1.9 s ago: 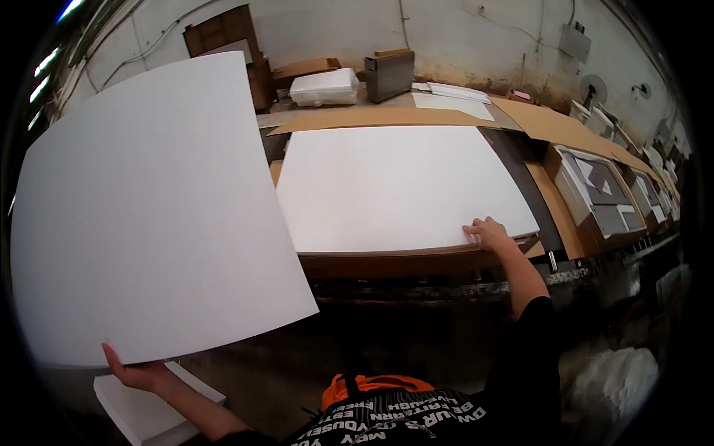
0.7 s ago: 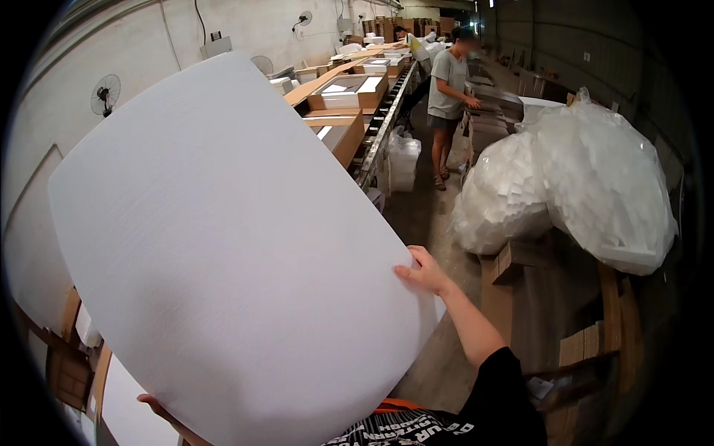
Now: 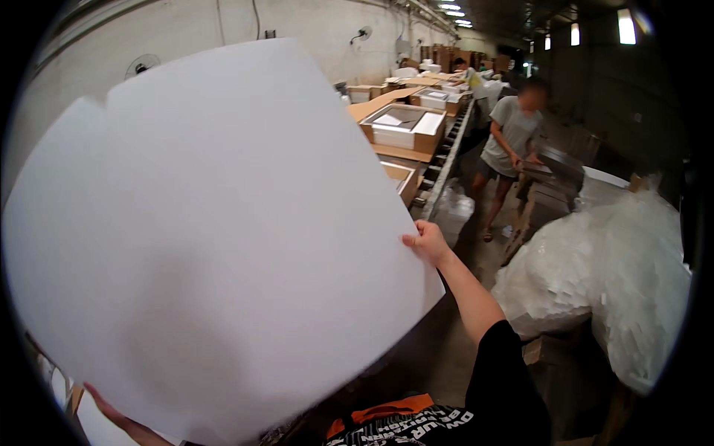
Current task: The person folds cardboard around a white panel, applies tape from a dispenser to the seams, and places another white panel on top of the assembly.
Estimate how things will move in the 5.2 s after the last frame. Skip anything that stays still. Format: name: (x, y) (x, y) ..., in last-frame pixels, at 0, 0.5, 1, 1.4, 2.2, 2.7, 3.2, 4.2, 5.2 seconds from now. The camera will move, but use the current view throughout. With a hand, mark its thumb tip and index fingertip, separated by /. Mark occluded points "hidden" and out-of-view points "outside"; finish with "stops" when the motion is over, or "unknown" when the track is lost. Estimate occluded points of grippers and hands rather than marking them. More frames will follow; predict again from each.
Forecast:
white foam sheet: (251, 229) (311, 191) (315, 217) (194, 313) stops
white foam sheet: (73, 240) hidden (93, 295) (245, 159) (349, 148) stops
right hand: (399, 239)/(404, 233) (331, 237)/(350, 241) (319, 279)/(347, 265) (382, 325)/(387, 299) (427, 355)/(423, 349) (362, 420)/(355, 414) (186, 433)/(180, 426) (183, 429)/(189, 409) (194, 423)/(193, 404)

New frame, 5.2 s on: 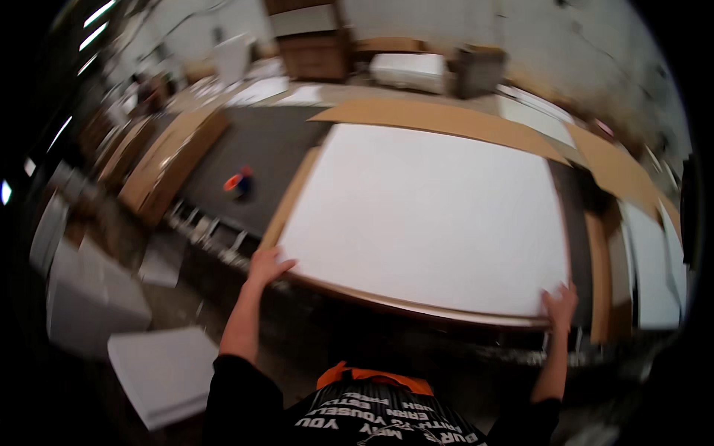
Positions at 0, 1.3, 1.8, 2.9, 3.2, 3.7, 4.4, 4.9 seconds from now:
white foam sheet: (430, 217) (409, 227) stops
GARVEE cardboard box: (424, 234) (447, 241) (447, 241) (447, 241) (447, 241) (447, 241) (408, 225) (414, 189)
orange and blue tape dispenser: (239, 184) (238, 192) (522, 309) (578, 318) stops
left hand: (292, 260)/(282, 255) (244, 212)/(234, 207) (470, 356)/(498, 328) (392, 351)/(398, 304) (432, 342)/(432, 294) (334, 295)/(316, 258) (372, 327)/(354, 297) (389, 309)/(374, 280)
right hand: (549, 298)/(564, 287) (503, 407)/(528, 406) (520, 315)/(536, 307) (503, 353)/(511, 325) (513, 334)/(519, 311) (502, 342)/(512, 317) (542, 179)/(549, 180) (551, 159)/(555, 159)

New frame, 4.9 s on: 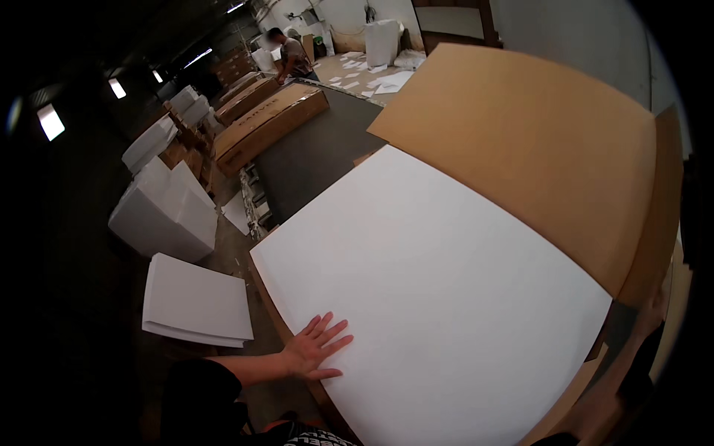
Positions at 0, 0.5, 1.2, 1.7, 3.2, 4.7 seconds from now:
GARVEE cardboard box: (469, 262) (470, 248) (452, 308) (463, 310) (452, 309) (457, 284)
left hand: (341, 371)/(349, 338) (353, 367)/(361, 332) (296, 405)/(303, 403) (340, 392)/(386, 380) (358, 419)/(404, 425) (375, 423)/(413, 426)
right hand: (648, 300)/(653, 301) (539, 423)/(566, 409) (387, 443)/(406, 438) (376, 432)/(381, 434) outside outside

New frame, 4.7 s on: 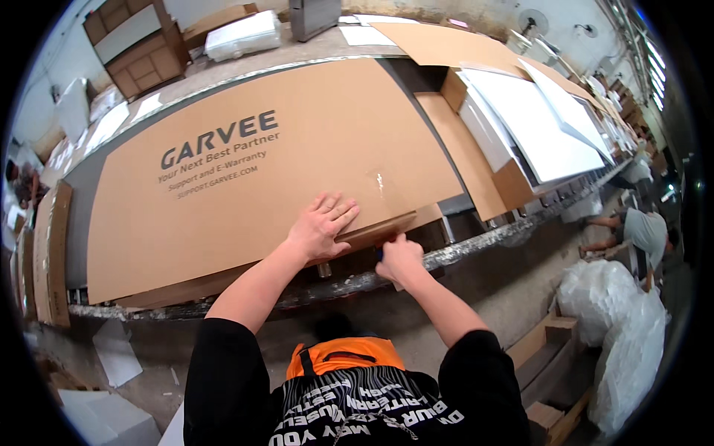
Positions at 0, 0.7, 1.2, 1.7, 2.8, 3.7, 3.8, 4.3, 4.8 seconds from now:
orange and blue tape dispenser: (387, 259) (289, 195) (311, 279) (292, 297) (215, 327) (149, 316) (164, 336) (187, 325) (174, 333)
left hand: (345, 247)/(356, 210) (264, 276)/(252, 221) (234, 281)/(226, 232) (242, 281)/(235, 233) (175, 300)/(173, 270) (146, 305)/(128, 274) (145, 304)/(128, 273) (157, 303)/(133, 256) (131, 310)/(151, 303)
right hand: (383, 265)/(391, 253) (289, 204)/(286, 176) (300, 287)/(308, 268) (282, 309)/(288, 291) (199, 333)/(211, 320) (134, 319)/(142, 311) (148, 341)/(158, 333) (187, 346)/(174, 321) (183, 346)/(151, 342)

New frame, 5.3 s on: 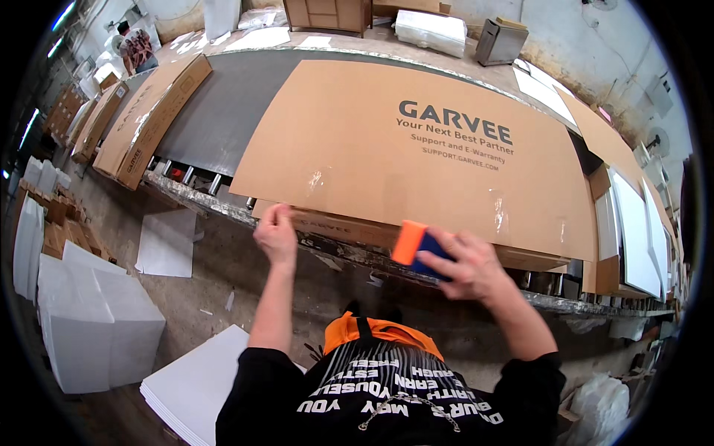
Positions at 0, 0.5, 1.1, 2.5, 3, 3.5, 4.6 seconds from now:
GARVEE cardboard box: (418, 156) (418, 156) (418, 156) (418, 156) (411, 165) (389, 167) (413, 166)
orange and blue tape dispenser: (422, 251) (425, 239) (400, 246) (572, 252) (384, 124) stops
left hand: (283, 205)/(286, 208) (277, 202)/(266, 197) (323, 206)/(321, 188) (543, 263)/(545, 223) (378, 206)/(336, 199) (310, 190)/(262, 205) (369, 180)/(348, 159)
right hand: (445, 276)/(426, 256) (445, 257)/(421, 240) (439, 267)/(428, 246) (582, 250)/(584, 235) (549, 207)/(568, 207) (554, 220)/(544, 214) (450, 199)/(471, 173)

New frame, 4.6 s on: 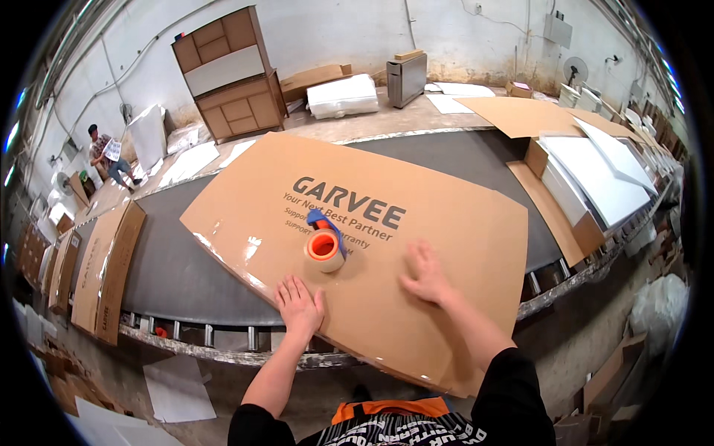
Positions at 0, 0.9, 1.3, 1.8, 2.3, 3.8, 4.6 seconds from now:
GARVEE cardboard box: (363, 251) (364, 265) (360, 281) (345, 303) (343, 306) (309, 261) (308, 277)
orange and blue tape dispenser: (326, 242) (326, 242) (326, 242) (326, 242) (326, 242) (326, 242) (443, 289)
left hand: (320, 293)/(295, 280) (358, 314)/(325, 296) (312, 324)/(289, 300) (329, 390)/(331, 357) (301, 398)/(291, 371) (430, 361)/(438, 334) (428, 362)/(448, 338)
right hand: (402, 279)/(412, 244) (492, 196)/(495, 202) (509, 266)/(513, 274) (495, 349)/(499, 337) (461, 397)/(443, 395) (304, 285)/(292, 252) (451, 293)/(457, 269)

